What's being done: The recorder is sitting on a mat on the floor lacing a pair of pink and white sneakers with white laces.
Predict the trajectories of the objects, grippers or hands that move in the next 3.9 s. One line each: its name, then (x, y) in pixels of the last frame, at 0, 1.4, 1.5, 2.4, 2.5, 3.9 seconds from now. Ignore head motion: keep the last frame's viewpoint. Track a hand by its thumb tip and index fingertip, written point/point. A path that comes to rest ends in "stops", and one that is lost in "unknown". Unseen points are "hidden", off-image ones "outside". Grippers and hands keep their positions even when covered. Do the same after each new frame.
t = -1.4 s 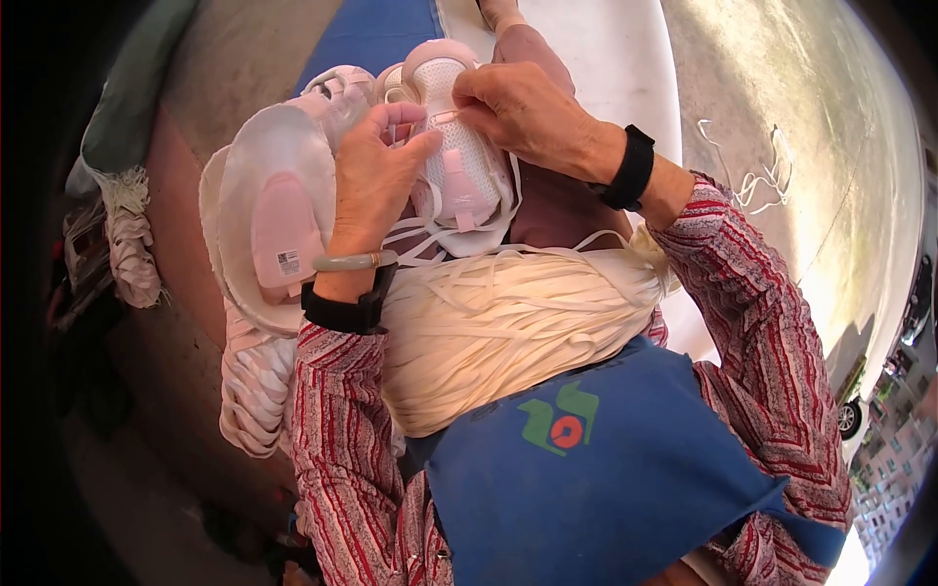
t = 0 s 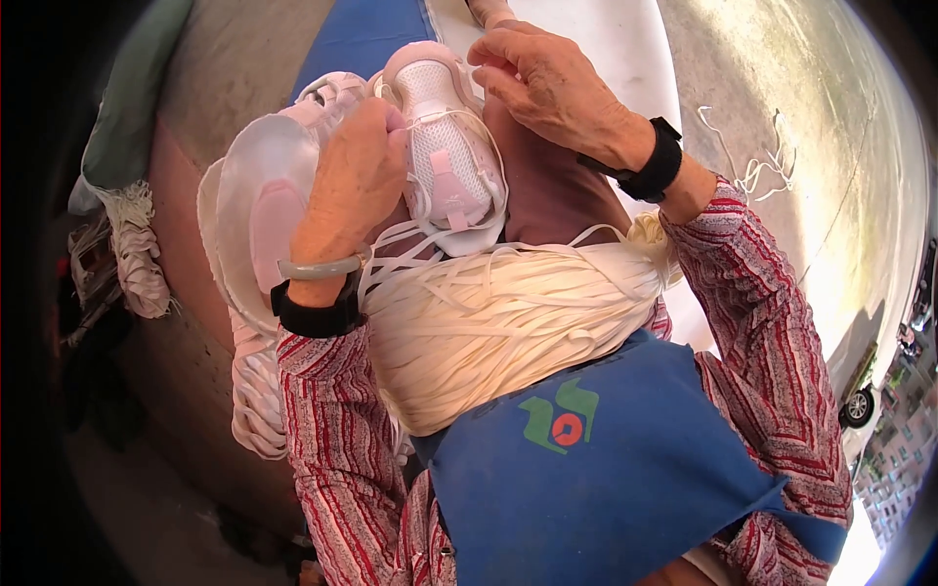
white shoelace: (444, 114) (387, 134) (386, 136) (402, 163) (401, 161) (234, 247)
left hand: (393, 129)/(388, 128) (367, 149)/(384, 152) (371, 149)/(388, 153) (385, 72)/(415, 74) (377, 70)/(407, 73) unknown
right hand: (479, 78)/(474, 64) (399, 116)/(383, 125) (397, 112)/(379, 120) (463, 232)/(473, 227) (464, 236)/(474, 230) (480, 158)/(482, 130)

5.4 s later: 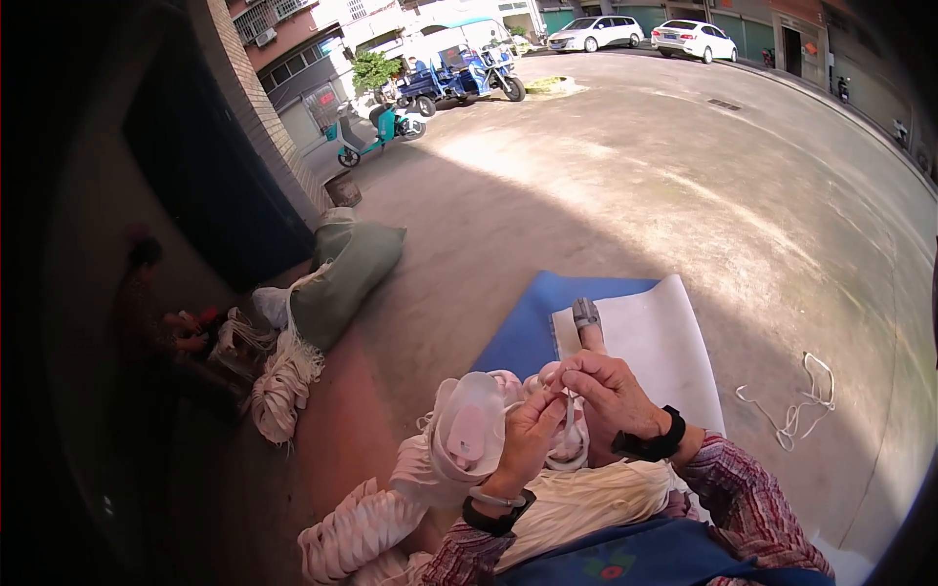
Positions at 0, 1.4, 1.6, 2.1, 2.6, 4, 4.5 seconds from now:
white shoelace: (569, 398) (550, 443) (583, 443) (610, 469) (571, 432) (558, 402) (556, 402)
left hand: (558, 398)/(569, 397) (241, 231)/(278, 217) (361, 132)/(411, 130) (531, 7)/(566, 56) (290, 332)/(297, 300) (536, 397)/(532, 399) (534, 411)/(533, 414)
right hand: (565, 376)/(557, 381) (690, 157)/(656, 121) (562, 71)/(522, 63) outside (830, 190)/(816, 162) (582, 394)/(582, 395) (582, 400)/(578, 400)

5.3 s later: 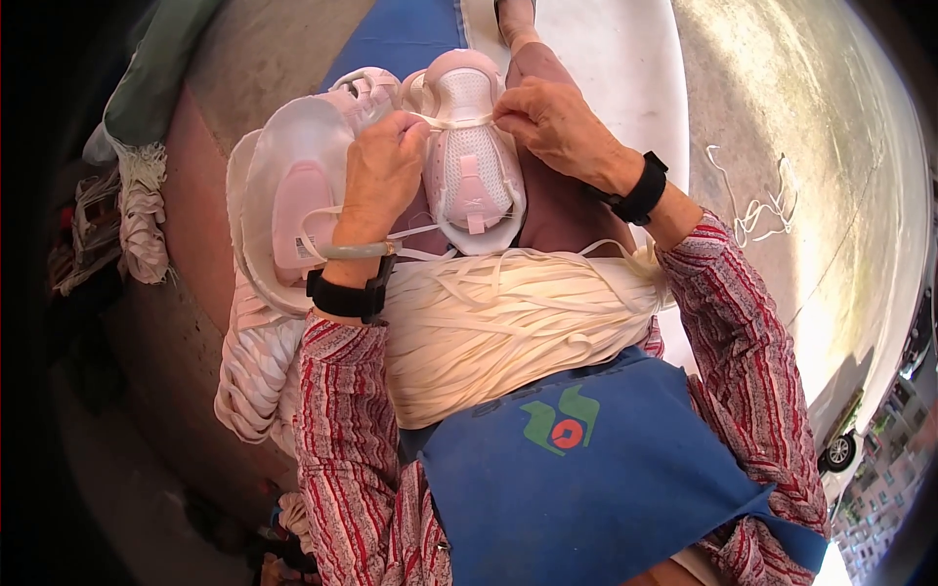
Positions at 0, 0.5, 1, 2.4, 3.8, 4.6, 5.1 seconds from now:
white shoelace: (462, 123) (467, 123) (460, 123) (471, 121) (453, 120) (453, 121) (472, 288)
left hand: (422, 125)/(418, 124) (436, 121)/(426, 116) (438, 123)/(430, 126) (481, 128)/(434, 113) (451, 149)/(436, 109) (443, 148)/(449, 130) (469, 145)/(486, 176)
right hand: (503, 119)/(505, 121) (509, 114)/(509, 119) (496, 120)/(499, 118) (503, 146)/(511, 135) (469, 145)/(474, 134) (458, 139)/(472, 137) (527, 481)/(563, 451)

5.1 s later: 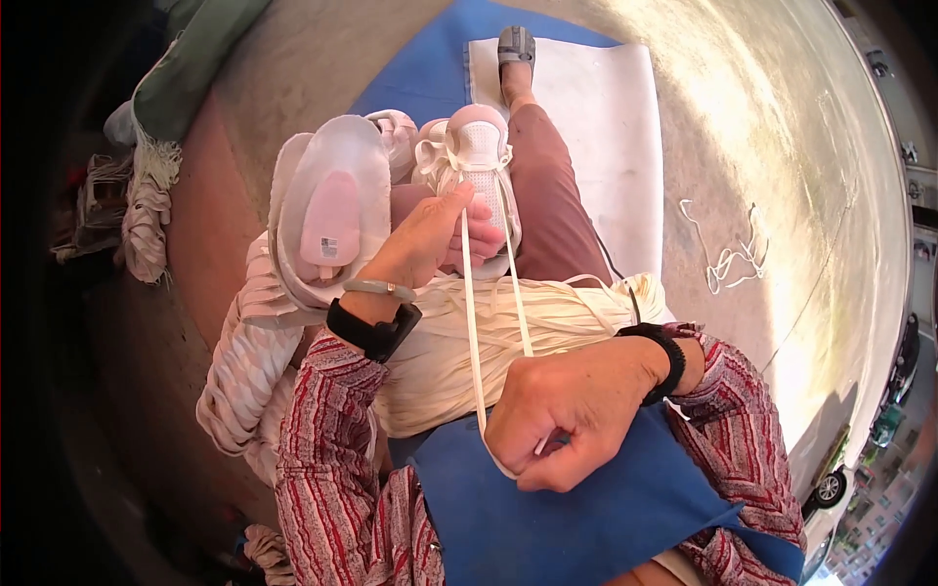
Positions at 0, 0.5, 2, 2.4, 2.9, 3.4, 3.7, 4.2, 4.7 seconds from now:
white shoelace: (472, 300) (525, 246) (478, 205) (479, 207) (478, 205) (478, 208) (465, 210) (473, 192) (464, 171)
left hand: (472, 187)/(483, 217) (584, 346)/(585, 348) (478, 223)/(470, 232) (485, 232)/(475, 238) (475, 233)/(464, 240) (466, 249)/(456, 253) (435, 252)/(420, 252) (449, 238)/(424, 239) (424, 154)/(443, 185)
right hand: (521, 462)/(552, 435) (533, 212)/(517, 245) (495, 170)/(497, 168) (499, 162)/(505, 164) (506, 168)/(507, 175) (498, 170)/(504, 173) (502, 175)/(507, 184) (504, 195)/(511, 181) (509, 157)/(509, 165)

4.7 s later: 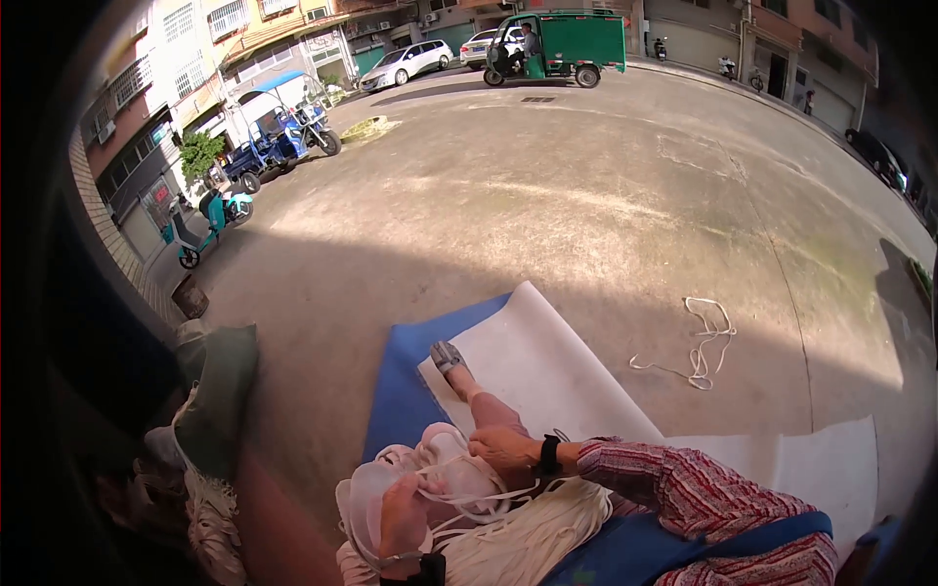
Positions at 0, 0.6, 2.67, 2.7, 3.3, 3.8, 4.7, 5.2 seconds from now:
white shoelace: (444, 472) (420, 474) (388, 489) (388, 491) (475, 511) (451, 487) (468, 489) (463, 494)
left hand: (413, 475)/(431, 486) (320, 461)/(333, 458) (344, 491)/(372, 530) (344, 494)/(372, 535) (443, 493)/(466, 497) (450, 497)/(462, 502) (483, 495)/(497, 503) (477, 500)/(494, 512)
right hand: (469, 448)/(475, 451) (481, 404)/(471, 422) (417, 492)/(409, 485) (417, 492)/(412, 488) (474, 583)/(492, 566) (494, 566)/(486, 560) (467, 475)/(478, 482) (470, 502)/(456, 499)

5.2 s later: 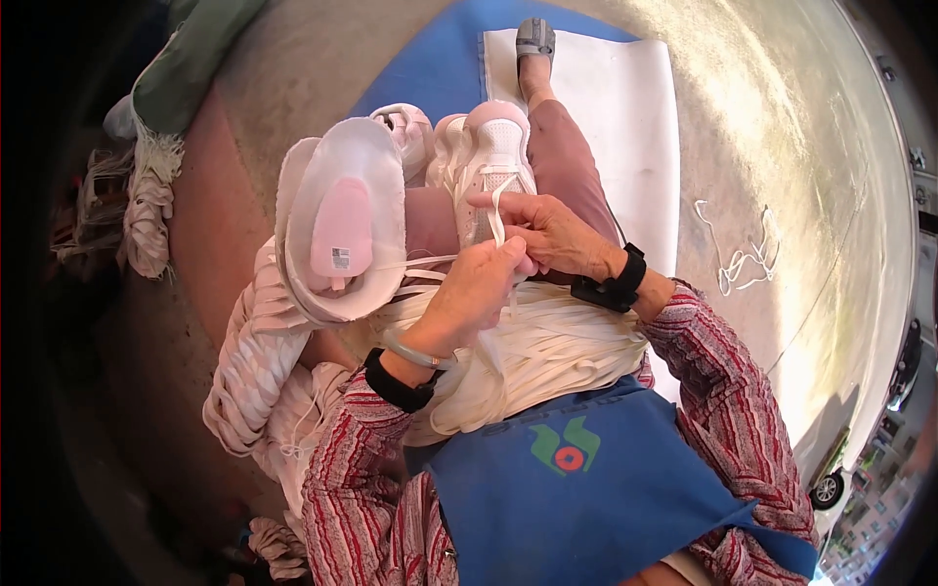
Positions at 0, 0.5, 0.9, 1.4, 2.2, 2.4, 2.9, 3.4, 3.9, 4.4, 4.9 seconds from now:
white shoelace: (498, 217) (497, 192) (525, 183) (519, 195) (500, 177) (503, 180) (499, 179) stops
left hand: (518, 240)/(527, 269) (444, 217)/(467, 239) (147, 327)/(164, 349) (107, 394)/(111, 368) (446, 184)/(437, 184) (441, 174)/(440, 172) (447, 206)/(442, 206) (446, 185)/(441, 187) (455, 177)/(458, 189) (461, 179)/(457, 187) (461, 185)/(448, 175)
right hand: (501, 234)/(479, 217) (522, 220)/(520, 213) (739, 136)/(718, 137) (789, 190)/(777, 186) (555, 182)/(546, 179) (570, 195)/(559, 181) (552, 226)/(554, 212) (540, 188)/(536, 184) (541, 180)/(537, 183) (533, 180)/(531, 179) (531, 189)/(540, 180)

